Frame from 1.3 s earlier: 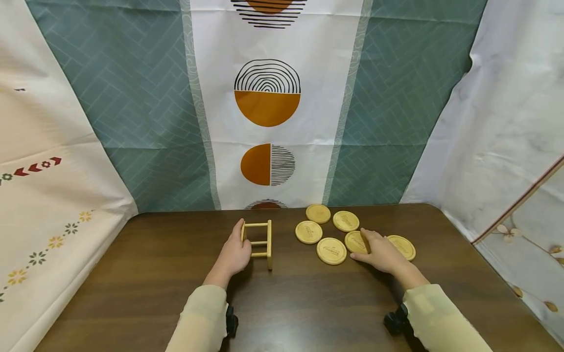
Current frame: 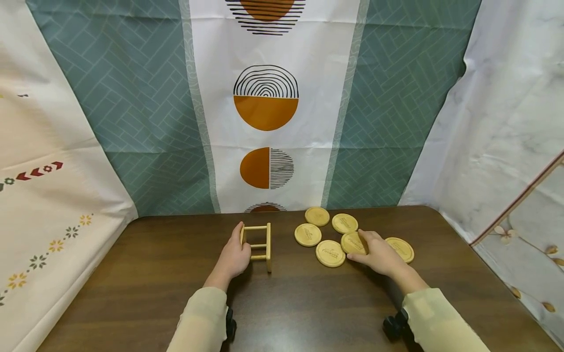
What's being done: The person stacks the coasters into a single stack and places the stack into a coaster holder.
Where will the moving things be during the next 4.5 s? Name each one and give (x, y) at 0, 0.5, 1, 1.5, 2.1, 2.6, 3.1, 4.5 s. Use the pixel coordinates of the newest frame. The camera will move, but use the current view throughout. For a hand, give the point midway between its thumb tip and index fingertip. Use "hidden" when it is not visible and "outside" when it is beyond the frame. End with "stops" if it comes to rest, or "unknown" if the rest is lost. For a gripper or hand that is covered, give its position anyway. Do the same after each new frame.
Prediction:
round wooden coaster: (354, 243) (350, 245) (345, 246) (343, 246) (339, 248) (335, 249) stops
right hand: (352, 242) (349, 244) (342, 246) (339, 247) (335, 247) unknown

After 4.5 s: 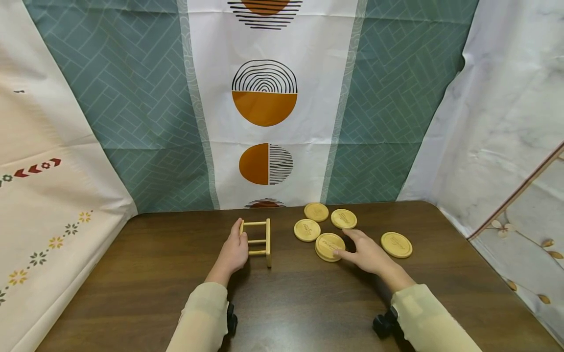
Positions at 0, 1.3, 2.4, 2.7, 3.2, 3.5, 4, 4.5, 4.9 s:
round wooden coaster: (397, 244) (397, 244) (395, 243) (395, 243) (395, 243) (395, 243) (390, 242) (383, 240) (378, 239)
right hand: (337, 240) (361, 238) (383, 240) (387, 241) (391, 242) (390, 242) (386, 240) (380, 237) (376, 236)

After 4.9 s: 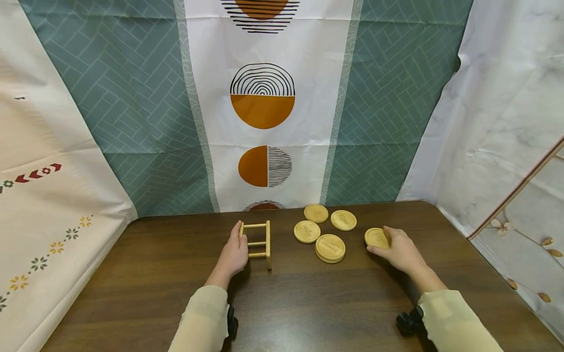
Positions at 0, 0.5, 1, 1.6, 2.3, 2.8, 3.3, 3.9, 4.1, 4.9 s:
round wooden coaster: (378, 240) (371, 238) (365, 237) (356, 237) (348, 237) (342, 240) (335, 240) (331, 242) stops

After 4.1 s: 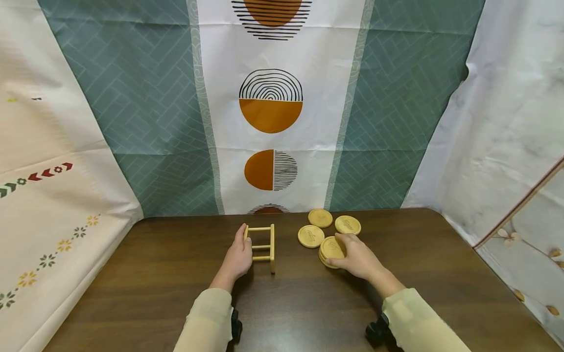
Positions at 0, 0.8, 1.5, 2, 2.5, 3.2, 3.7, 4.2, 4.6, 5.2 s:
round wooden coaster: (347, 225) (347, 225) (347, 225) (347, 225) (349, 225) (356, 232) (359, 233) (361, 234) (364, 240) (366, 244)
right hand: (329, 247) (328, 248) (331, 239) (338, 235) (344, 234) (356, 239) (362, 239) (363, 243) (368, 249) (369, 247)

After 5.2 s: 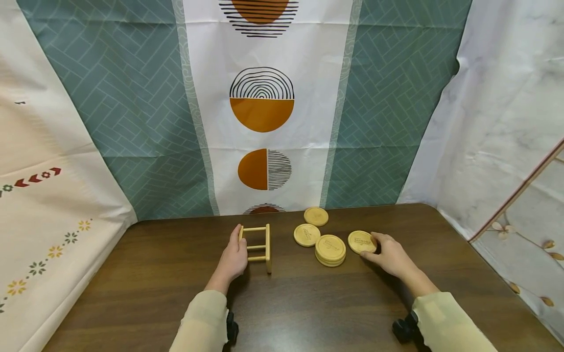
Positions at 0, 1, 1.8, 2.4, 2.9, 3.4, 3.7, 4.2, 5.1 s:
round wooden coaster: (362, 242) (362, 242) (360, 242) (357, 239) (357, 238) (355, 239) (354, 239) (351, 239) (342, 243)

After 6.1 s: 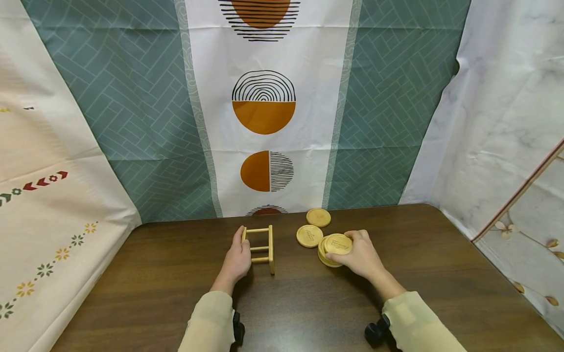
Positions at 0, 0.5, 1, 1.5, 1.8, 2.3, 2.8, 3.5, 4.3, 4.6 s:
right hand: (334, 245) (331, 245) (328, 244) (329, 244) (328, 241) (322, 237) (316, 236) (310, 236) stops

